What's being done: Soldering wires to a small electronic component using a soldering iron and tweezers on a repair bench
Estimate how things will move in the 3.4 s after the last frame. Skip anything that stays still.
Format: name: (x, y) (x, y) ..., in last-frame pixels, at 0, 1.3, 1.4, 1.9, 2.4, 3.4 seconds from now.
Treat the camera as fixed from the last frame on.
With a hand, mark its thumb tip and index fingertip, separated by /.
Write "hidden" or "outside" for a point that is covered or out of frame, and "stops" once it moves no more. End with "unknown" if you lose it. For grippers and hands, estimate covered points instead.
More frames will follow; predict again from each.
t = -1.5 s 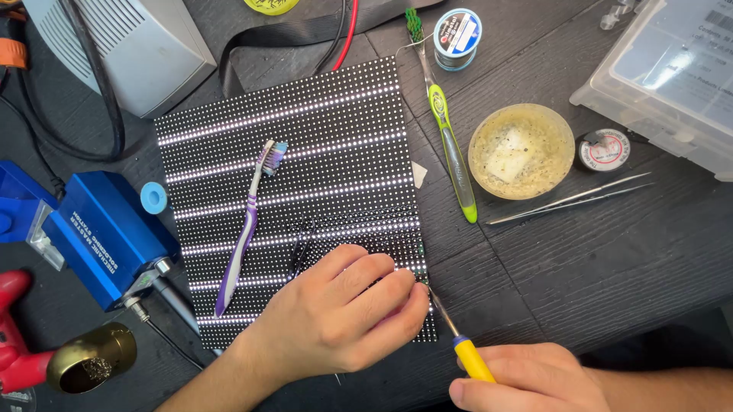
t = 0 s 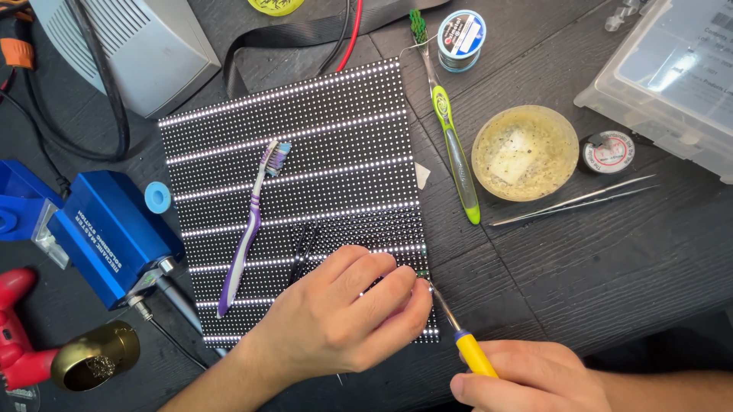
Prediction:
blue and yellow soldering iron: (476, 357) (522, 380) (527, 398) (500, 386) outside outside
left hand: (425, 285)/(413, 292) (397, 307)/(403, 301) (383, 318)/(388, 307) outside outside outside
right hand: (472, 404)/(465, 383) outside outside (510, 395)/(510, 362) outside outside

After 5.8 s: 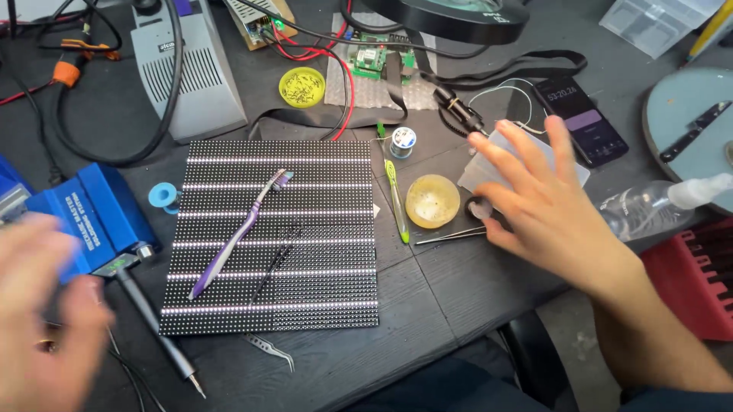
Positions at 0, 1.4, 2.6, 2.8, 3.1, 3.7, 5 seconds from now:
small spool of copper wire: (481, 208) (396, 296) (402, 302) (404, 303) (403, 303) (405, 318) (361, 314)
left hand: (112, 289)/(96, 250) (389, 306)/(387, 273) (384, 320)/(383, 302) (387, 322)/(388, 302) (382, 317)/(379, 311) (381, 317)/(378, 324) (242, 314)/(238, 318)
right hand: (486, 221)/(485, 197) (403, 312)/(409, 288) (400, 311)/(403, 288) (398, 312)/(403, 288) (399, 317)/(403, 291) (406, 325)/(408, 298) (344, 302)/(339, 308)

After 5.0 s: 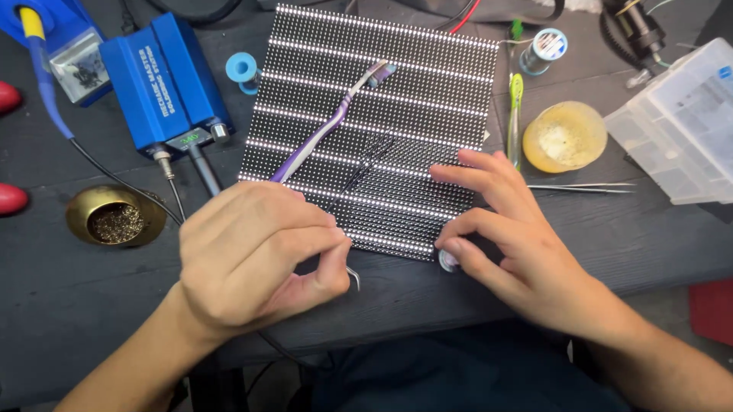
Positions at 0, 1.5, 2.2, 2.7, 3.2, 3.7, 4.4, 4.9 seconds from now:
blue and yellow soldering iron: (32, 27) (32, 27) (4, 57) (226, 199) (318, 197) (332, 269) (336, 254) (339, 254)
small spool of copper wire: (450, 259) (432, 255) stops
blue spool of solder wire with label: (544, 50) (544, 50) (544, 50) (544, 50) (537, 54) (521, 331) (475, 319) (470, 322)
left hand: (348, 237)/(339, 240) outside (7, 111)/(25, 75) (166, 296)/(157, 246) (256, 238)/(239, 218) (272, 243)/(273, 235) (286, 217)/(286, 213) (288, 217)/(286, 212)
right hand: (452, 245)/(440, 250) (496, 241)/(488, 227) (644, 224)/(639, 218) (590, 180)/(596, 154) (539, 72)/(547, 34) (482, 318)/(498, 305) (430, 279)/(448, 281) (429, 281)/(445, 278)

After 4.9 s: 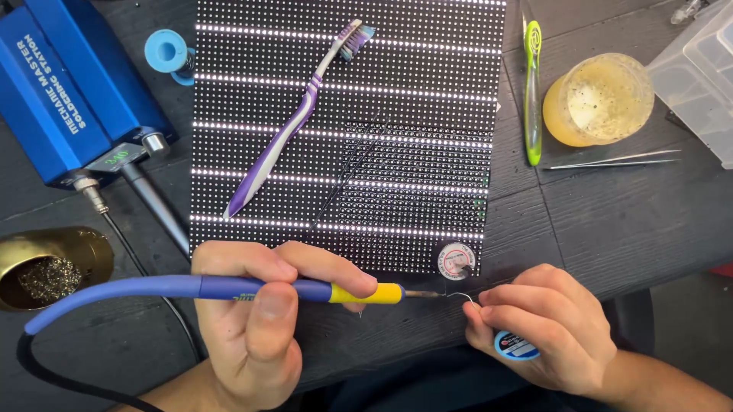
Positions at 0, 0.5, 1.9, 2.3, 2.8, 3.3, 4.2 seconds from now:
blue and yellow soldering iron: (352, 293) (355, 293) (363, 293) (360, 300) (344, 308) (339, 316) (366, 304)
blue spool of solder wire with label: (517, 342) (514, 343) (618, 293) (630, 215) hidden hidden (626, 211)
black curved tweezers: (349, 169) (349, 169) (349, 169) (349, 169) (349, 169) (434, 221) (585, 313)
left hand: (279, 289)/(275, 275) (284, 286)/(280, 273) (289, 291)/(288, 282) (281, 297)/(280, 287) (276, 295)/(277, 285) (273, 299)/(274, 289) (294, 293)/(289, 285)
right hand: (466, 305)/(488, 303) (465, 302)/(486, 303) (555, 257)/(574, 269) (575, 189)/(602, 195) (472, 220)/(426, 187) (337, 148)/(348, 163) (598, 337)/(619, 318)

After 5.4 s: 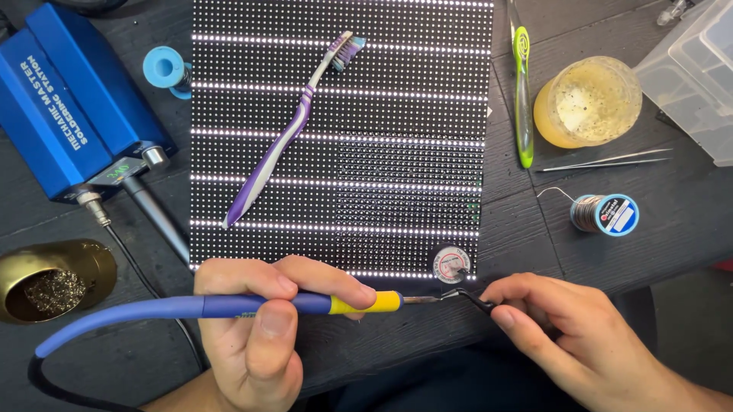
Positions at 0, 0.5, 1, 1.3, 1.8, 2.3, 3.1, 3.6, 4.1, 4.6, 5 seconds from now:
blue and yellow soldering iron: (350, 302) (351, 303) (351, 301) (353, 301) (353, 302) (353, 303) (351, 307) (353, 327) outside outside outside
black curved tweezers: (504, 312) (503, 313) (505, 312) (505, 312) (506, 312) (506, 312) (508, 312) (521, 311) (568, 255) (580, 218) (580, 218)
left hand: (278, 305)/(279, 290) (278, 305)/(280, 289) (281, 303)/(280, 289) (282, 304)/(280, 290) (282, 303)/(282, 288) (280, 304)/(281, 288) (280, 307)/(280, 292) (280, 324)/(281, 306) unknown
right hand: (500, 318)/(486, 306) (499, 316)/(483, 307) (500, 314)/(485, 306) (500, 313)/(485, 305) (500, 313)/(485, 306) (502, 313)/(487, 305) (503, 313)/(487, 306) (526, 326)/(507, 309) (576, 273)/(579, 252) unknown

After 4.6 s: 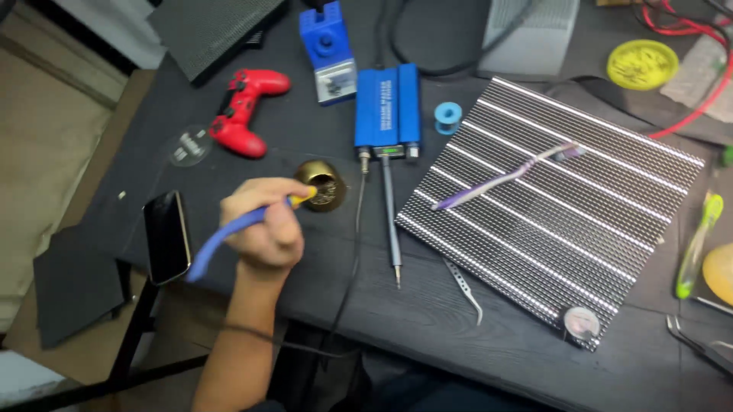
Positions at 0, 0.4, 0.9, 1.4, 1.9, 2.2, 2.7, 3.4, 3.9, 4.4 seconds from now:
blue and yellow soldering iron: (293, 200) (281, 215) outside outside outside outside outside outside outside outside
small spool of copper wire: (581, 324) (581, 324) (581, 324) (582, 336) (599, 284) stops
black curved tweezers: (704, 348) (704, 348) (704, 348) (704, 348) (704, 348) (704, 348) (638, 321) (540, 283) (548, 286) (547, 286)
left hand: (285, 200)/(299, 198) (289, 209)/(297, 207) outside (644, 334)/(703, 342) (684, 300)/(716, 281) outside outside (668, 289)/(659, 281) (665, 281)/(660, 271) (661, 282)/(660, 270)

